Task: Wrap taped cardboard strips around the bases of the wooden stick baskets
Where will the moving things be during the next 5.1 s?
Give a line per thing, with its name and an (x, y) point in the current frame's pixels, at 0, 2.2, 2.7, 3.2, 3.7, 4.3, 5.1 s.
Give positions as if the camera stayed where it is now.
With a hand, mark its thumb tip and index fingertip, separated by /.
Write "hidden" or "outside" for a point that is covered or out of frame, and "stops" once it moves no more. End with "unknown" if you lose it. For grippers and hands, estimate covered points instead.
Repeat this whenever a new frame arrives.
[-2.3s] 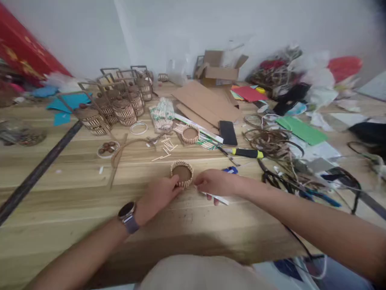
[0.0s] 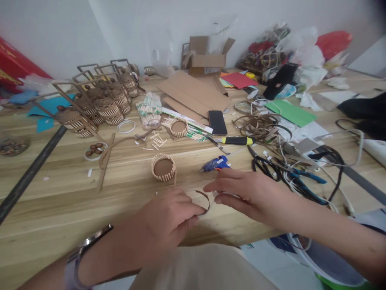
roll of double-sided tape: hidden (229, 182) (208, 182) (191, 180) hidden hidden (193, 181)
taped brown cardboard strip: (206, 201) (148, 173) (174, 194) (178, 193) (180, 198) (182, 201) (166, 195)
left hand: (197, 214)/(208, 226) (134, 166)/(140, 181) (194, 200)/(185, 199) (197, 205)/(194, 209) (186, 205)/(194, 207) (184, 206)/(190, 213) (176, 198)/(169, 209)
right hand: (217, 196)/(206, 195) (227, 228)/(224, 246) (209, 233)/(209, 237) (209, 202)/(200, 205) (203, 198)/(197, 204) (203, 199)/(200, 209) (206, 193)/(201, 198)

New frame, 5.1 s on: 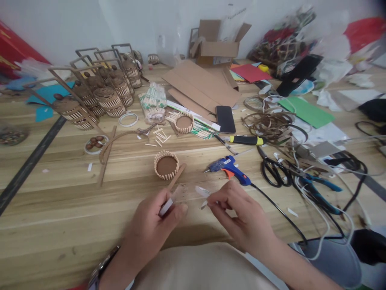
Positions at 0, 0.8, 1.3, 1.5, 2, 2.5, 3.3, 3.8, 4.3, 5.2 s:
taped brown cardboard strip: (170, 199) (187, 191) (201, 183) (202, 178) (211, 171) (203, 169) (210, 179) (215, 190) (230, 194) (224, 197)
black scissors: (274, 169) (274, 169) (276, 169) (277, 169) (248, 208) (240, 208) (245, 205) (271, 175) (273, 169) (273, 169)
left hand: (181, 203)/(172, 214) (183, 193)/(186, 209) (202, 185)/(199, 198) (204, 179)/(203, 191) (212, 170)/(210, 184) (205, 166)/(203, 181) (213, 177)/(209, 193) (220, 191)/(212, 211) (193, 197)/(189, 217) (213, 213)/(212, 208)
right hand: (214, 200)/(208, 205) (207, 214)/(195, 210) unknown

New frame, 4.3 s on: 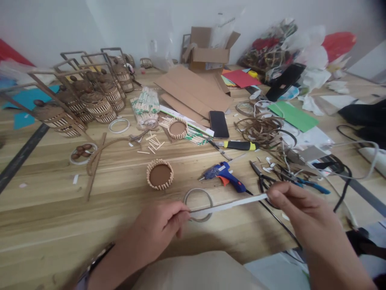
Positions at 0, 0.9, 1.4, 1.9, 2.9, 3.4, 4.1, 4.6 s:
taped brown cardboard strip: (226, 206) (220, 209) (214, 183) (204, 184) (203, 190) stops
left hand: (188, 211)/(184, 233) (209, 230)/(208, 223) (201, 190)/(207, 199) (199, 190)/(206, 197) (206, 193)/(207, 204) (204, 197)/(207, 206) (204, 198)/(207, 208) (199, 195)/(204, 205)
right hand: (266, 191)/(268, 201) (234, 188)/(239, 202) (223, 191)/(217, 189) (211, 192)/(206, 190) (214, 194)/(205, 195) stops

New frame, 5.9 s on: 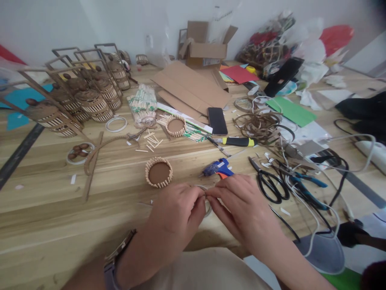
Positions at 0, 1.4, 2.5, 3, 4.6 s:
taped brown cardboard strip: (204, 193) (207, 202) (188, 167) (188, 177) (187, 181)
long white tape backing strip: hidden hidden hidden (197, 186) (204, 194)
left hand: (198, 196)/(203, 205) (198, 203)/(201, 217) (201, 177)/(193, 178) (198, 186)/(190, 188) (199, 198)/(202, 201)
right hand: (211, 194)/(207, 198) (260, 178)/(259, 183) (196, 185)/(194, 191) (205, 185)/(201, 192) (210, 190)/(208, 204)

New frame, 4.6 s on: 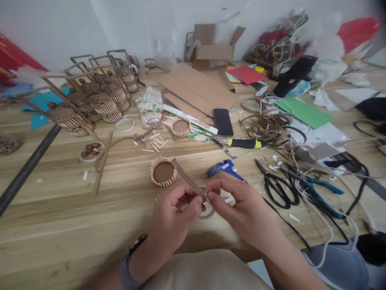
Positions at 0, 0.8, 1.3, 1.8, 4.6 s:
taped brown cardboard strip: (190, 180) (203, 185) (181, 192) (181, 194) (205, 244)
long white tape backing strip: (206, 194) (268, 178) (280, 168) (264, 166) hidden
left hand: (202, 198)/(204, 200) (179, 190)/(174, 190) (168, 188)/(160, 185) (168, 192)/(160, 186) unknown
right hand: (212, 190)/(210, 204) (295, 169)/(285, 183) (276, 168)/(279, 170) (265, 168)/(265, 172) (234, 244)/(225, 250)

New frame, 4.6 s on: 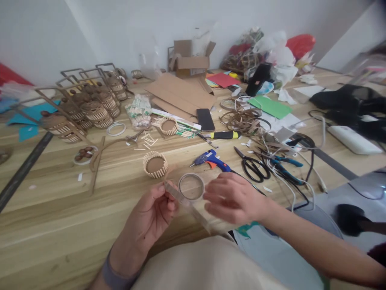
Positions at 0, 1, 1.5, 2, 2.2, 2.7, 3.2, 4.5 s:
round wooden stick basket: (155, 165) (166, 174) (174, 192) (169, 177) (164, 175) stops
taped brown cardboard strip: (190, 206) (186, 176) (184, 182) (181, 177) (190, 173) (187, 190) (189, 190) (173, 189)
right hand: (212, 202)/(205, 206) (194, 179)/(201, 182) (181, 189)/(190, 186) (174, 173)/(182, 177) (181, 172)/(193, 179) (188, 193)/(198, 200) (188, 192)/(196, 200) (181, 190)/(187, 198)

